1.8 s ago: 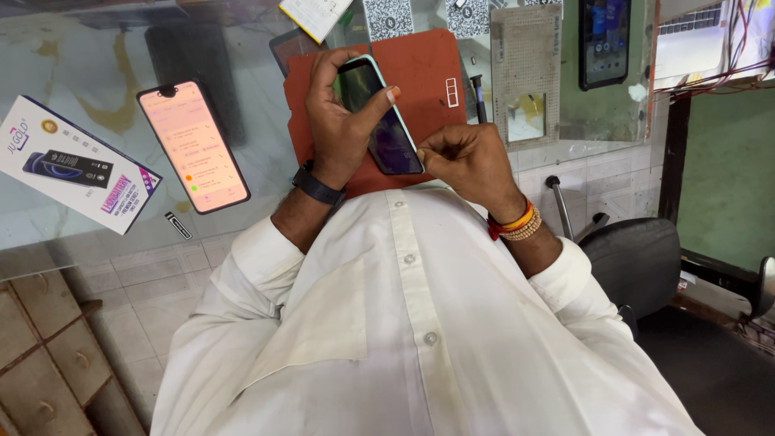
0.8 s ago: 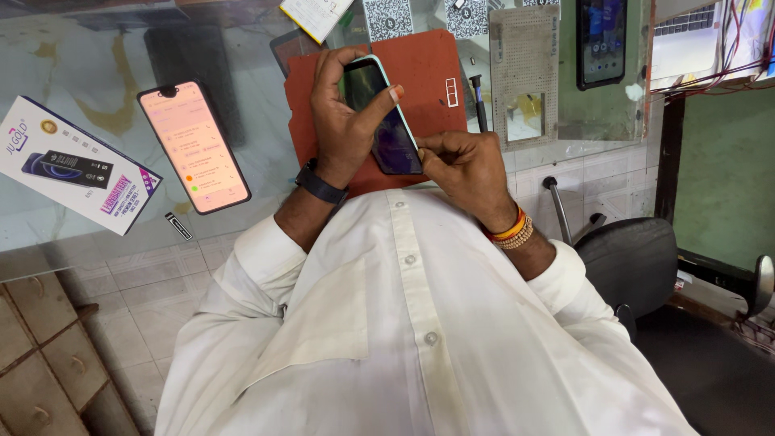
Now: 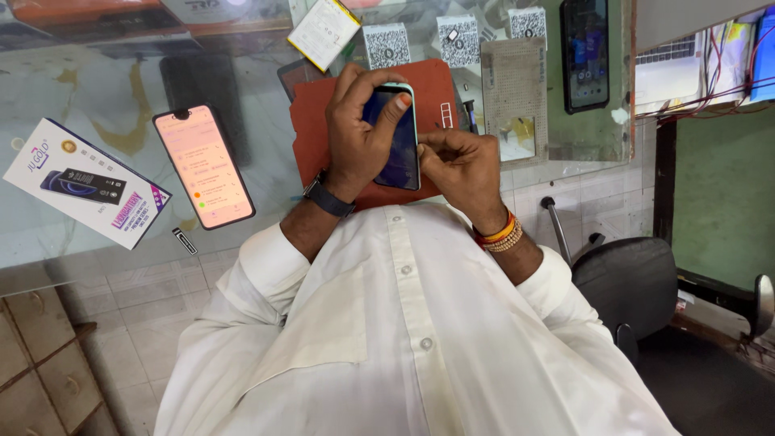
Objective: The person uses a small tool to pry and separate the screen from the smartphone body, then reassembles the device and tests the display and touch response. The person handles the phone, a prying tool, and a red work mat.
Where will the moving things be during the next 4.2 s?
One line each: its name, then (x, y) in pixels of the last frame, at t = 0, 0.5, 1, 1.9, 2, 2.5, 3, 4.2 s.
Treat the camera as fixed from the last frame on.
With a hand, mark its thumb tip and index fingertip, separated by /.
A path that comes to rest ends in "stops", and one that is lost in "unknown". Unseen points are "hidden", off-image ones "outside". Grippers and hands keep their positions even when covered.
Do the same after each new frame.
smartphone body with screen: (392, 138) (394, 133) (405, 130) (395, 166) (392, 172) (392, 180) (407, 166) (405, 139)
mint green phone back cover: (415, 133) (416, 132) (416, 106) (398, 157) (393, 163) (391, 169) (406, 160) hidden
left hand: (409, 97)/(399, 80) (418, 92)/(407, 73) (426, 129)/(405, 58) (417, 170)/(381, 113) (414, 172)/(385, 121) (413, 174)/(383, 149) (392, 157)/(392, 130) (382, 137)/(398, 98)
right hand: (420, 147)/(415, 134) (422, 131)/(417, 125) (432, 133)/(429, 125) (438, 165)/(426, 152) (435, 171)/(422, 158) (435, 180)/(419, 167) (443, 175)/(424, 156) (450, 147)/(438, 137)

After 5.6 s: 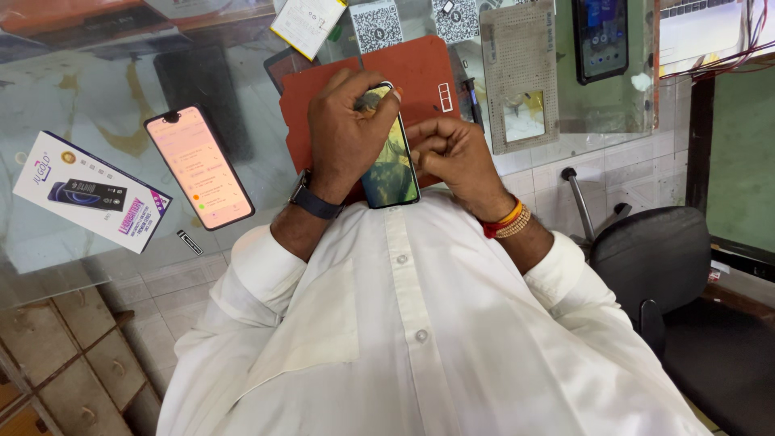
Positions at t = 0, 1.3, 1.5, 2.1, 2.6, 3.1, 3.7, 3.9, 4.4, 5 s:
smartphone body with screen: (386, 149) (404, 113) (406, 121) (415, 145) (403, 150) (387, 162) (382, 147) (377, 141) (377, 130) (385, 141)
left hand: (393, 91)/(385, 84) (419, 140)/(383, 56) (412, 152)/(397, 66) (400, 175)/(423, 96) (383, 181)/(411, 102) (366, 193)/(377, 132) (368, 182)/(366, 119) (369, 176)/(360, 113) (379, 148)/(360, 103) (353, 101)/(372, 86)
right hand: (420, 158)/(406, 138) (444, 90)/(435, 73) (449, 106)/(439, 97) (443, 131)/(431, 115) (441, 131)/(428, 119) (442, 141)/(427, 133) (426, 112)/(412, 106) (419, 105)/(408, 93) (385, 92)/(390, 65) (347, 105)/(350, 79)

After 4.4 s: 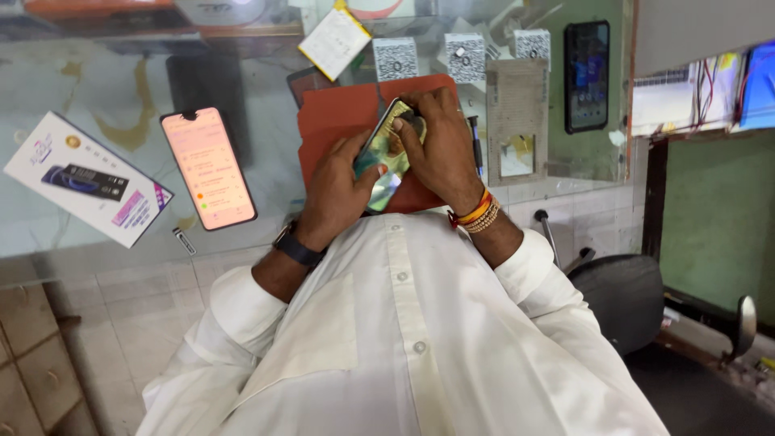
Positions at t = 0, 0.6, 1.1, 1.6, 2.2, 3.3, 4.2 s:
smartphone body with screen: (385, 155) (392, 165) (380, 163) (390, 152) (444, 136) (458, 121) (397, 129)
mint green phone back cover: hidden (370, 168) (357, 164) (370, 151) (361, 146) (350, 146) (350, 146)
left hand: (384, 171)/(370, 128) (364, 126)/(383, 115) (353, 118)/(373, 109) (342, 113)/(360, 103) (321, 114)/(336, 102) (448, 157)/(438, 167) (413, 160)/(398, 83)
right hand: (398, 122)/(404, 98) (362, 129)/(369, 105) (352, 146)/(357, 105) (373, 130)/(383, 95) (467, 99)/(471, 67) (497, 79)/(465, 46) (420, 148)/(406, 159)

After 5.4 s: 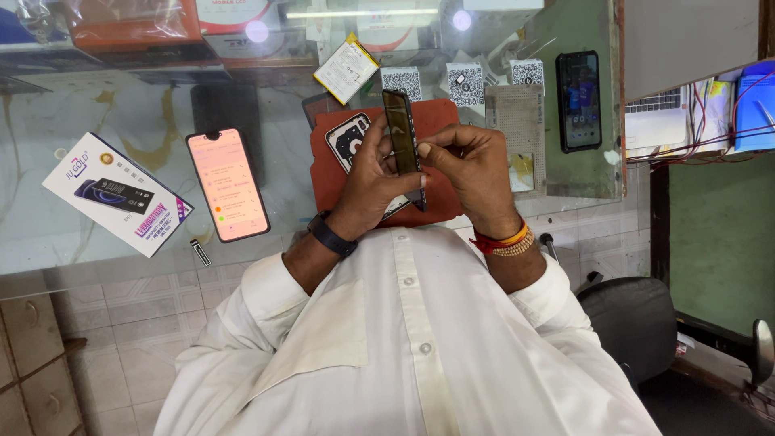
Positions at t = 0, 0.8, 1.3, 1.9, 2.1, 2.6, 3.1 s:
left hand: (424, 179)/(398, 109) (426, 180)/(395, 103) (428, 179)/(394, 104) (429, 177)/(394, 104) (429, 178)/(393, 105) (425, 175)/(395, 107) (409, 174)/(392, 103)
right hand: (423, 147)/(422, 144) (424, 148)/(422, 145) (426, 146)/(423, 145) (426, 146)/(424, 144) (426, 148)/(424, 146) (423, 147)/(421, 147) (418, 164)/(422, 158)

